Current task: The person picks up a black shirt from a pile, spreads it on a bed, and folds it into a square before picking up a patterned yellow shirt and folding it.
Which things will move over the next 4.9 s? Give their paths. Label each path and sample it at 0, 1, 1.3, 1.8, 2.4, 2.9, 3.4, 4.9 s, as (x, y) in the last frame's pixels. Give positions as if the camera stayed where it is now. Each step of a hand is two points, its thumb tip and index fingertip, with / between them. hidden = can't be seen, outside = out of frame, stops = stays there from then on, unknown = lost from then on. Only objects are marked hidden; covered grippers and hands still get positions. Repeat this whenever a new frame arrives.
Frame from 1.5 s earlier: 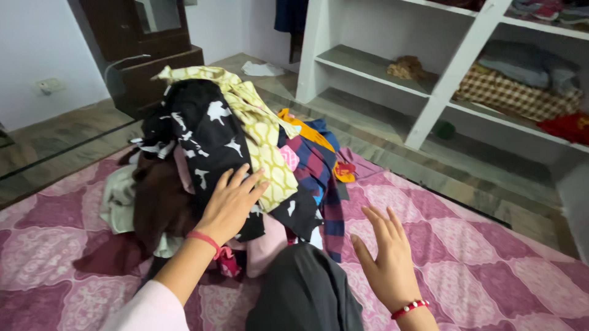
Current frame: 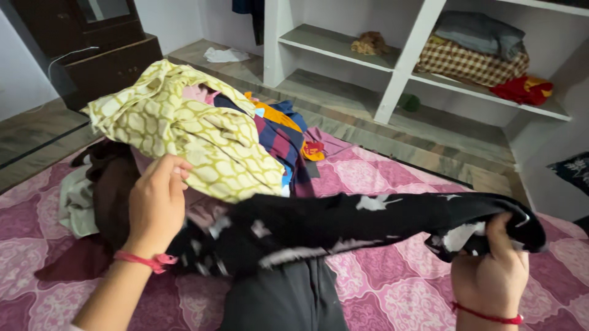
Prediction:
black shirt with white print: (341, 223) (415, 270) (403, 256) (397, 285) (426, 275) (458, 286) (431, 260) (423, 212)
yellow patterned shirt: (189, 136) (258, 156) stops
left hand: (181, 172)/(190, 166) (322, 251)/(315, 235) (316, 215)/(310, 210) (424, 282)/(415, 254) (442, 247)/(426, 234) (423, 282)/(422, 269) (349, 194)/(357, 184) (324, 216)/(335, 197)
right hand: (502, 217)/(498, 209) outside (577, 280)/(578, 279) (420, 284)/(414, 264) (442, 291)/(472, 238) (530, 290)/(539, 262) (563, 299)/(559, 263) (526, 311)/(533, 294)

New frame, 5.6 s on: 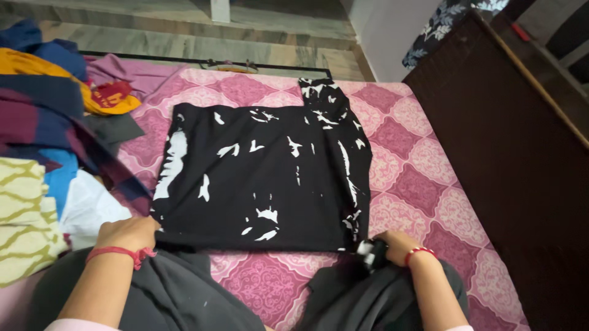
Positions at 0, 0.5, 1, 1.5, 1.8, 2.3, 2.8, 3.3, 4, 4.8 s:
black shirt with white print: (267, 177) (278, 174) (283, 176) (280, 176) (281, 172) (283, 166) (282, 167) (286, 170) (285, 177) (286, 177)
left hand: (146, 239)/(156, 227) (264, 225)/(267, 218) (320, 215)/(315, 190) (319, 216)/(313, 190) (318, 216)/(312, 191) (321, 212)/(314, 188) (319, 210)/(313, 186) (298, 193)/(292, 182) (194, 120)/(183, 110) (214, 197)/(212, 182)
right hand: (386, 249)/(372, 240) (378, 207)/(377, 202) (369, 194)/(371, 193) (397, 205)/(405, 200) (407, 178)/(406, 175) (381, 146)/(388, 144) (376, 152)/(387, 133) (345, 221)/(345, 172) (344, 223)/(337, 164) (342, 222)/(335, 164)

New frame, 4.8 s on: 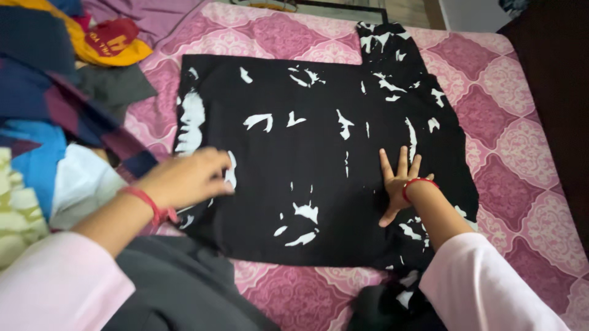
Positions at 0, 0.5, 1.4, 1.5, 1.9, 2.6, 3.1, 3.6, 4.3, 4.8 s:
black shirt with white print: (318, 161) (318, 166) (300, 158) (300, 161) (306, 158) (315, 144) (314, 142) (313, 152) (311, 171) (310, 176)
left hand: (226, 189)/(225, 169) (161, 258)/(179, 235) (159, 238)/(168, 209) (158, 236)/(166, 209) (160, 241)/(167, 219) (185, 171)/(175, 161) (190, 189)/(171, 201) (172, 198)/(172, 195) (232, 190)/(213, 186) (401, 251)/(384, 250)
right hand: (381, 227)/(382, 151) (384, 236)/(388, 169) (426, 260)/(431, 243) (439, 249)/(445, 224) (436, 256)/(428, 253) (470, 203)/(471, 191) (456, 211)/(463, 215) (468, 222)/(475, 208) (439, 232)/(447, 226) (439, 226)/(447, 229)

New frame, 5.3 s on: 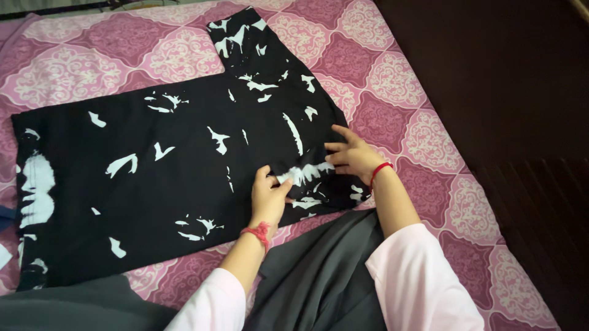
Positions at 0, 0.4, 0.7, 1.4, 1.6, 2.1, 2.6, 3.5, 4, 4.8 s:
black shirt with white print: (193, 165) (187, 165) (185, 165) (190, 164) (191, 165) (185, 165) (184, 163) (199, 172) (193, 167) (205, 171)
left hand: (290, 180)/(274, 166) (280, 181)/(263, 167) (275, 177)/(258, 163) (290, 134)/(280, 133) (294, 145)/(279, 139) (279, 224)/(283, 188) (210, 264)/(210, 218) (43, 244)/(24, 236) (33, 242)/(24, 232) outside
right hand: (331, 159)/(334, 128) (339, 187)/(342, 174) (334, 173)/(343, 162) (345, 181)/(348, 171) (344, 179)/(352, 174) (374, 167)/(371, 169) (355, 179)/(359, 167) (244, 201)/(241, 187) (214, 196)/(220, 188) (239, 106)/(238, 98)

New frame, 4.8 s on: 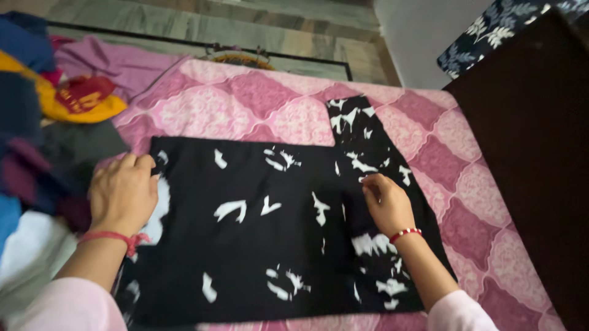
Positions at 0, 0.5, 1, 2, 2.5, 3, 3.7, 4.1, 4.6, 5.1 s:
black shirt with white print: (290, 228) (292, 223) (284, 230) (296, 258) (285, 259) (274, 251) (294, 265) (295, 261) (297, 258) (311, 267)
left hand: (157, 178)/(150, 167) (175, 151)/(177, 137) (157, 165)/(162, 162) (130, 240)/(144, 233) (169, 216)/(157, 193) (160, 193)/(151, 187) (403, 312)/(416, 305) (412, 274)/(413, 272) (391, 314)/(411, 293) (409, 294)/(417, 286)
right hand: (366, 190)/(366, 182) (354, 121)/(347, 90) (397, 165)/(400, 152) (418, 265)/(426, 251) (415, 307)/(414, 283) (420, 252)/(429, 250) (429, 272)/(436, 266) (438, 296)/(435, 278) (432, 260)/(435, 268) (442, 263)/(449, 260)

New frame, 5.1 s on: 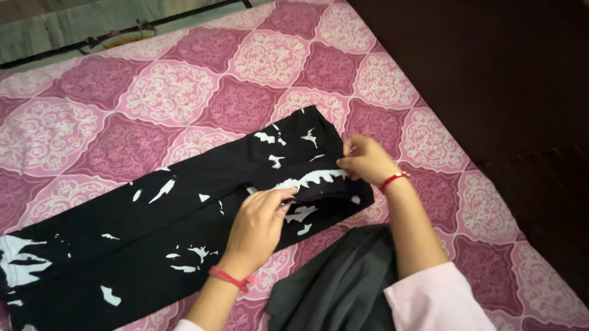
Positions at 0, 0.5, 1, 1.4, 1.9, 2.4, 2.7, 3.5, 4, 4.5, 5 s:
black shirt with white print: (186, 228) (185, 229) (184, 220) (185, 215) (193, 223) (193, 223) (195, 216) (247, 201) (243, 201) (248, 199) (145, 243)
left hand: (284, 210)/(291, 199) (275, 187)/(274, 186) (283, 179)/(270, 149) (279, 178)/(267, 149) (256, 200)/(246, 166) outside (24, 259)/(14, 279) (169, 208)/(157, 206) (140, 227)/(100, 217) (137, 217)/(145, 208) outside
right hand: (337, 164)/(343, 158) (336, 166)/(333, 164) (316, 115)/(325, 108) (317, 105)/(317, 94) (293, 166)/(286, 128) (262, 212)/(256, 175) (236, 226)/(232, 193) (221, 226)/(216, 204) (216, 226)/(211, 203) (223, 223)/(219, 202) (236, 213)/(228, 199)

